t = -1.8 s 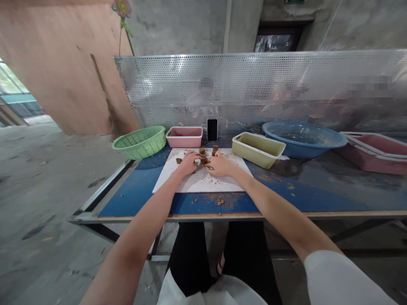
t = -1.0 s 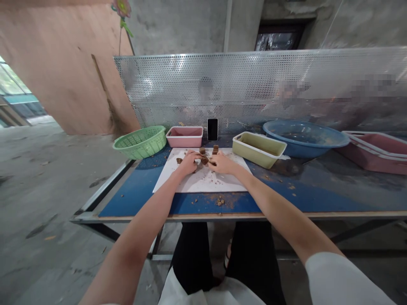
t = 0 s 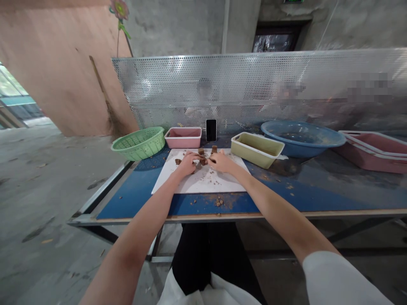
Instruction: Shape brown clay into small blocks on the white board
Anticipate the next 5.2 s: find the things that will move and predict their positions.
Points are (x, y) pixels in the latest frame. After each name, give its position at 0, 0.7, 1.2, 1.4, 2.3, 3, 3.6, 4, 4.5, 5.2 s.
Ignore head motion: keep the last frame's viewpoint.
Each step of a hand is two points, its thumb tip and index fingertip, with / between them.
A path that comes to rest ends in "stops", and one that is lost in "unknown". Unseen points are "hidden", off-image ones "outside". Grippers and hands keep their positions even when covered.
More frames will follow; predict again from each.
small brown clay block: (203, 161) (203, 161) (202, 158) (202, 158) (200, 155) (204, 152) stops
left hand: (192, 165)/(204, 161) (193, 165)/(204, 161) (207, 163)/(203, 153) (207, 164)/(204, 153) (204, 152)/(201, 150) (202, 147)/(203, 152) (203, 147)/(204, 151) (203, 155)/(204, 152) stops
right hand: (207, 160)/(212, 167) (208, 159)/(213, 166) (210, 156)/(215, 163) (210, 155)/(215, 162) (206, 156)/(208, 153) (202, 156)/(204, 144) (204, 156)/(205, 141) (205, 159)/(204, 142) (206, 156)/(206, 145) (207, 154)/(205, 153)

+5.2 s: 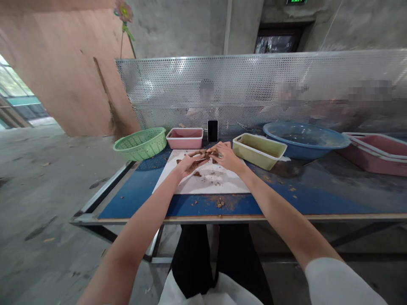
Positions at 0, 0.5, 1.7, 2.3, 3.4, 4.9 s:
left hand: (205, 156)/(205, 152) (205, 157)/(205, 153) (205, 156)/(205, 151) (200, 151)/(199, 147) stops
right hand: (209, 155)/(207, 154) (208, 155)/(207, 156) (207, 154)/(210, 154) (206, 155)/(202, 143) (204, 160)/(197, 150) (203, 157)/(201, 148)

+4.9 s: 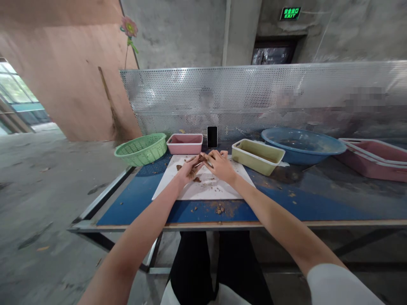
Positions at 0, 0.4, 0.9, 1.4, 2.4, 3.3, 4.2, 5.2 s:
small brown clay block: (202, 158) (200, 157) (201, 158) (200, 158) (204, 161) (205, 162) (204, 168) (204, 168)
left hand: (199, 156)/(200, 155) (197, 155)/(198, 155) (197, 155)/(197, 154) (196, 154)/(197, 153) (203, 159)/(205, 158) (204, 161)/(206, 159) (203, 173)/(210, 164) (202, 174)/(211, 162)
right hand: (203, 162)/(202, 154) (202, 164)/(199, 156) (203, 166)/(197, 158) (202, 167)/(196, 156) (204, 165)/(207, 158) (204, 166)/(206, 159) (212, 168)/(218, 173) (212, 162)/(216, 168)

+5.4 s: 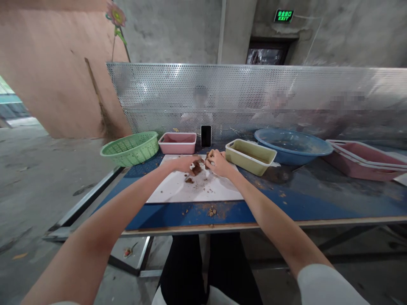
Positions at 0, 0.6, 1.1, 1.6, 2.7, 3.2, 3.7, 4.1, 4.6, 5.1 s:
brown clay lump: (170, 168) (170, 168) (170, 168) (170, 168) (170, 164) (168, 160) (164, 161) (166, 162) (163, 162) (162, 163)
left hand: (194, 177)/(202, 165) (199, 175)/(201, 160) (199, 174)/(199, 160) (200, 176)/(200, 159) (177, 167)/(176, 160) (171, 155)/(173, 154) (168, 157)/(166, 156) (169, 153)/(164, 158) (166, 157)/(159, 159) (166, 158)/(160, 159)
right hand: (205, 161)/(210, 168) (202, 166)/(203, 170) (205, 171)/(197, 171) (205, 172)/(198, 173) (193, 174)/(194, 159) (193, 173)/(195, 159) (194, 171)/(195, 158) stops

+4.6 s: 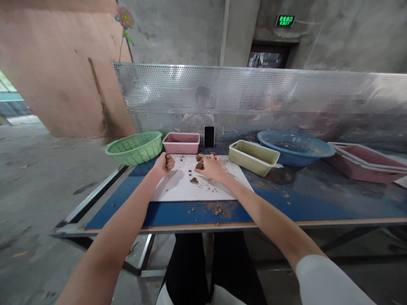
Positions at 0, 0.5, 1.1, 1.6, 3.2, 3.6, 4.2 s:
brown clay lump: (169, 161) (168, 161) (166, 161) (175, 155) (167, 158) (197, 159) (180, 157)
left hand: (171, 156)/(165, 158) (171, 157)/(165, 158) (169, 156)/(165, 157) (178, 147)/(170, 151) (167, 150)/(163, 157) unknown
right hand: (195, 170)/(199, 158) (196, 169)/(198, 160) (185, 165)/(190, 157) (215, 148)/(213, 143) (226, 145)/(224, 144) (194, 163)/(191, 147) (212, 144)/(207, 153)

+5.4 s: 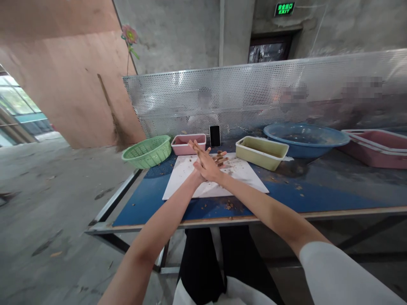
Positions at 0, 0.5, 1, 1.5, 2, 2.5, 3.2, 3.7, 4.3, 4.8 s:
brown clay lump: hidden hidden hidden (209, 169) (184, 155) (183, 159) (201, 162) (196, 161) stops

